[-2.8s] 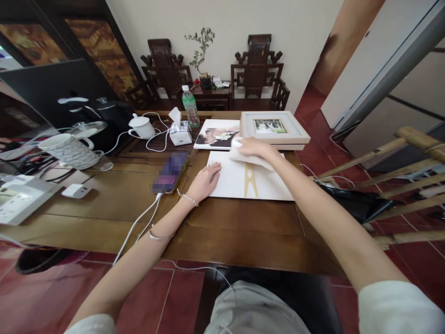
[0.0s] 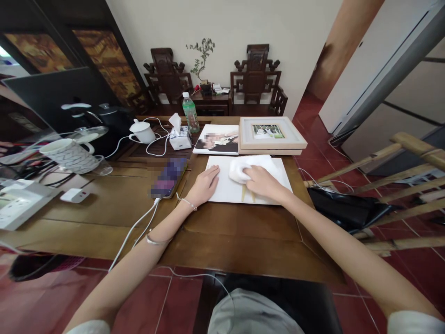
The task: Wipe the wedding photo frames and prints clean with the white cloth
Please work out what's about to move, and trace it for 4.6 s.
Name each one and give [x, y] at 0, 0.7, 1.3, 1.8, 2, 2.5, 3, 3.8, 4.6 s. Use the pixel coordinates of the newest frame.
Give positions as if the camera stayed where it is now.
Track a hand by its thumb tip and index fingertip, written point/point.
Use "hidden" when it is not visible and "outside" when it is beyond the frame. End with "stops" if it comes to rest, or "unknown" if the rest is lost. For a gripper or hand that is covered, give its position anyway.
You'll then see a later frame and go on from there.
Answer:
white cloth: [249, 170] [250, 190] [243, 172] [239, 172] [239, 161] [243, 192] [234, 162] [239, 158] [274, 165]
left hand: [219, 178]/[223, 171] [218, 178]/[224, 170] [218, 178]/[224, 170] [218, 178]/[224, 170] [218, 177]/[226, 169] [218, 178]/[223, 170] [210, 165]/[217, 159] [219, 179]/[225, 173] [219, 179]/[224, 173]
right hand: [251, 181]/[243, 181] [251, 211]/[240, 214] [242, 187]/[232, 188] [237, 183]/[229, 185] [233, 171]/[226, 171] [240, 212]/[232, 215] [227, 175]/[220, 175] [227, 162]/[226, 160] [277, 168]/[270, 169]

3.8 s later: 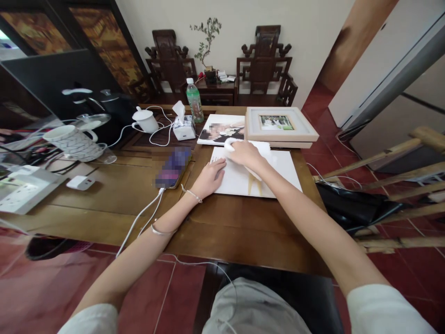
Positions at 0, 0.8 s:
white cloth: [245, 150] [282, 158]
right hand: [233, 154]/[231, 152] [285, 161]/[277, 162]

